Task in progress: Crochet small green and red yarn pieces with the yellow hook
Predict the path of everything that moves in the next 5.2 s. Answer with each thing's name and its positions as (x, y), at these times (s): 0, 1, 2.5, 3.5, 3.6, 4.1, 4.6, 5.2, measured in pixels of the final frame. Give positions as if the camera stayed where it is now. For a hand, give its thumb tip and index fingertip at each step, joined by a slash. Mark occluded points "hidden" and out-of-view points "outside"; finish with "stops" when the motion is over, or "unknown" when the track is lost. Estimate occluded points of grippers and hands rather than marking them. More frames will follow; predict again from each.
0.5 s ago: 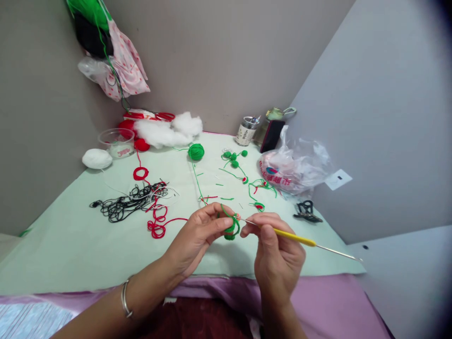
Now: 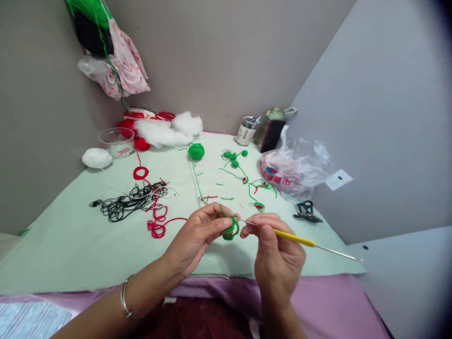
yellow crochet hook: (299, 239) (298, 243) (294, 253) (297, 242) (297, 244) (302, 241) (300, 242) (297, 247)
left hand: (238, 219)/(233, 219) (241, 222)/(241, 210) (243, 223)/(238, 220) (244, 227)/(239, 202) (244, 226)/(238, 202) (237, 215)/(235, 200) (237, 216)/(236, 202) (236, 216)/(235, 204)
right hand: (261, 224)/(253, 223) (259, 225)/(252, 223) (254, 230)/(245, 228) (258, 223)/(249, 222) (259, 223)/(251, 222) (265, 224)/(255, 223) (263, 225)/(253, 224) (258, 229)/(248, 231)

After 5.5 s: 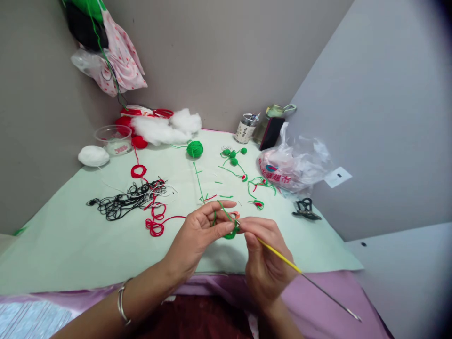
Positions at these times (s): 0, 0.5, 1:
yellow crochet hook: (287, 261) (291, 242) (265, 271)
left hand: (238, 220)/(235, 203) (239, 224)/(226, 188) (239, 222)/(220, 186)
right hand: (247, 232)/(239, 229) (254, 225)/(243, 224) (236, 233)/(228, 226)

